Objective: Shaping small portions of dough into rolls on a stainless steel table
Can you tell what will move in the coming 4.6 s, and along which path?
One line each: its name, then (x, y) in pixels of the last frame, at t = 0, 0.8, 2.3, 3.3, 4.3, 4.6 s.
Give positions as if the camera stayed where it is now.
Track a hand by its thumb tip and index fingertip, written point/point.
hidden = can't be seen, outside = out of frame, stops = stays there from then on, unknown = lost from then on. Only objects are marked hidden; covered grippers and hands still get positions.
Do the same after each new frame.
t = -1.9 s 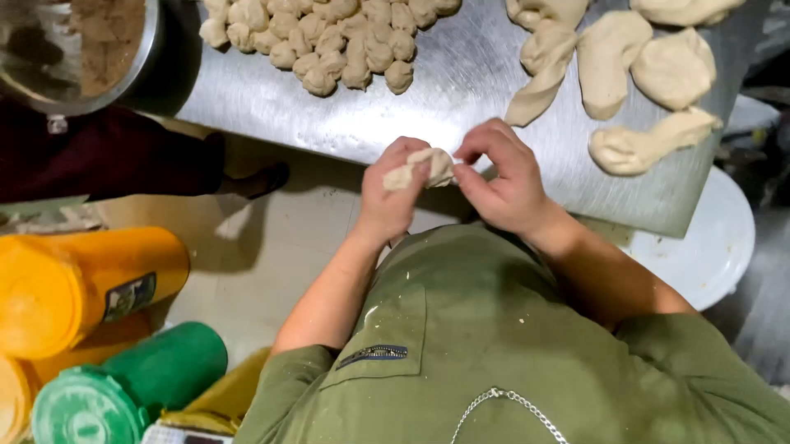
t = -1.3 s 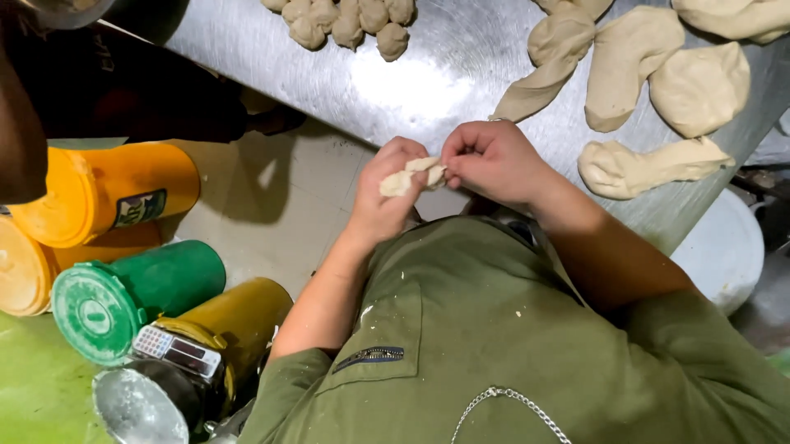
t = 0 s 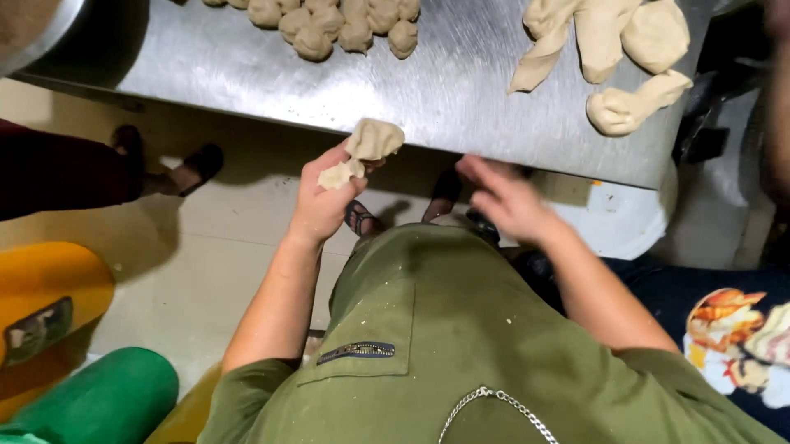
small twisted dough piece: (364, 150) (487, 146) (311, 142) (473, 125) (497, 138) (538, 137)
left hand: (372, 179)/(371, 140) (496, 150)/(479, 122) (349, 146)/(349, 99) (450, 86)/(465, 111) (374, 107)/(372, 107) (477, 135)/(476, 130)
right hand: (475, 197)/(468, 156) (496, 145)/(490, 112) (313, 160)/(286, 122) (476, 143)/(459, 91) (471, 113)/(462, 101) (588, 107)/(542, 102)

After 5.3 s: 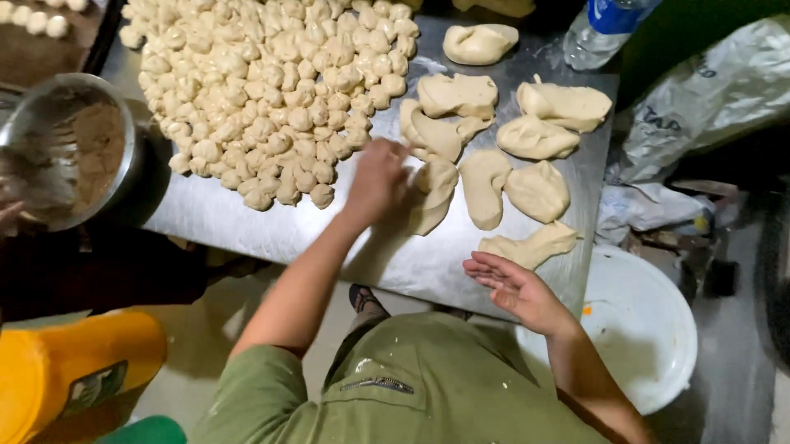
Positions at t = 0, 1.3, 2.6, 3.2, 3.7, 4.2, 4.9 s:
twisted tapered dough strip: (433, 195) (388, 268) (375, 194) (380, 217) (380, 239) (357, 221) (346, 251)
left hand: (411, 170)/(408, 158) (388, 316)/(365, 252) (364, 162)/(337, 129) (378, 207)/(352, 184) (387, 273)/(371, 244) (355, 239)/(325, 209) (398, 262)/(396, 244)
right hand: (490, 297)/(477, 253) (379, 287)/(374, 249) (368, 167)/(353, 129) (378, 209)/(372, 174) (389, 275)/(386, 232) (355, 254)/(342, 223) (383, 264)/(371, 250)

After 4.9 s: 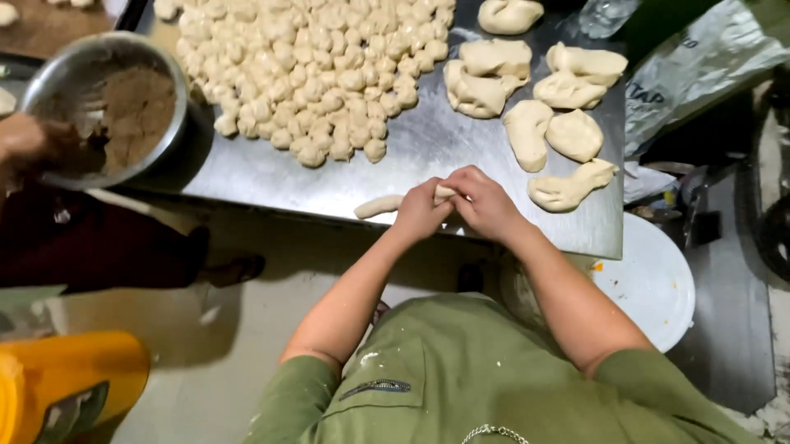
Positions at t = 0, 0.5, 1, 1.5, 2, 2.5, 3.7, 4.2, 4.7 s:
twisted tapered dough strip: (401, 201) (373, 200) (398, 165) (394, 166) (390, 167) hidden (397, 148) (422, 138) (449, 128)
left hand: (457, 204)/(450, 190) (431, 167)/(419, 178) (417, 169)/(396, 152) (378, 155)/(363, 160) (400, 181)/(389, 178) (417, 156)/(384, 135) (405, 159)/(392, 149) (402, 151)/(397, 164) (427, 147)/(416, 145)
right hand: (452, 197)/(441, 185) (425, 171)/(433, 179) (404, 165)/(392, 157) (408, 181)/(416, 187) (395, 159)/(384, 150) (408, 128)/(406, 87) (402, 140)/(394, 129) (399, 151)/(409, 169) (449, 129)/(443, 123)

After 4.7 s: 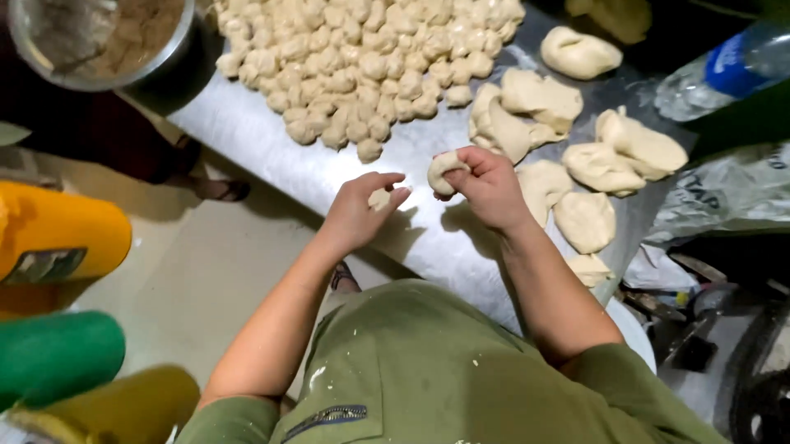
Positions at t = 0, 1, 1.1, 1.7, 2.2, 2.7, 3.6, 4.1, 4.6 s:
long club-shaped dough strip: (589, 269) (589, 269) (582, 269) (545, 272) (427, 248) (427, 227) (440, 239) (385, 217) (383, 210)
left hand: (407, 188)/(403, 176) (316, 273)/(307, 240) (313, 267)/(308, 247) (496, 304)/(492, 261) (424, 266)/(435, 234) (432, 257)/(429, 206) (392, 274)/(393, 233) (452, 217)/(438, 215) (400, 170)/(379, 164)
right hand: (444, 174)/(441, 164) (604, 321)/(627, 364) (514, 207)/(580, 185) (573, 298)/(596, 266) (450, 271)/(454, 247) (425, 223)/(430, 194) (464, 257)/(473, 243) (444, 218)/(445, 199) (423, 223)/(419, 225)

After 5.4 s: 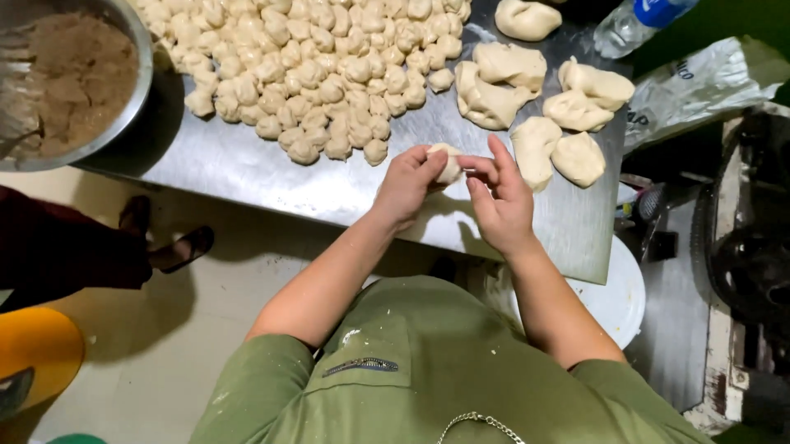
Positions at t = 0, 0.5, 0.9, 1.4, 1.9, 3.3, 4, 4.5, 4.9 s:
long club-shaped dough strip: (426, 176) (419, 185) (419, 185) (419, 185) (419, 185) (406, 185) (355, 186) (360, 170) (364, 157)
small dough portion: (444, 162) (475, 168) (481, 179) (485, 177) (444, 194) (445, 169) hidden hidden hidden
left hand: (445, 152)/(448, 154) (466, 161)/(475, 164) (478, 178)/(474, 176) (483, 176)/(473, 168) (453, 198)/(447, 193) (452, 189)/(435, 176) (407, 155)/(403, 169) (368, 172)/(324, 134) (379, 171)/(367, 155)
right hand: (471, 180)/(487, 141) (485, 180)/(495, 168) (499, 192)/(514, 186) (500, 193)/(517, 195) (460, 202)/(460, 208) (541, 224)/(541, 229) (390, 142)/(408, 133) (348, 144)/(354, 66) (371, 153)/(358, 149)

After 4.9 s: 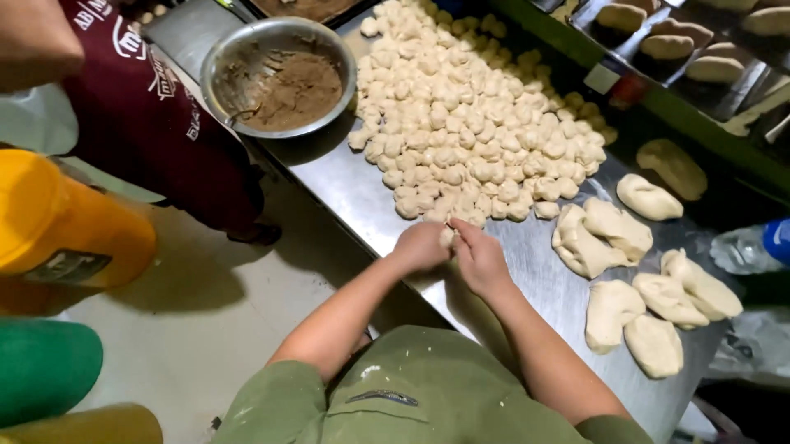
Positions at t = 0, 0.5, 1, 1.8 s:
long club-shaped dough strip: (447, 237) (426, 237) (444, 236) (432, 206)
left hand: (454, 253)/(450, 237) (461, 255)/(425, 233) (459, 259)/(462, 241) (439, 227)/(428, 187)
right hand: (456, 236)/(447, 228) (507, 258)/(505, 239) (458, 240)/(450, 227) (482, 170)/(514, 148)

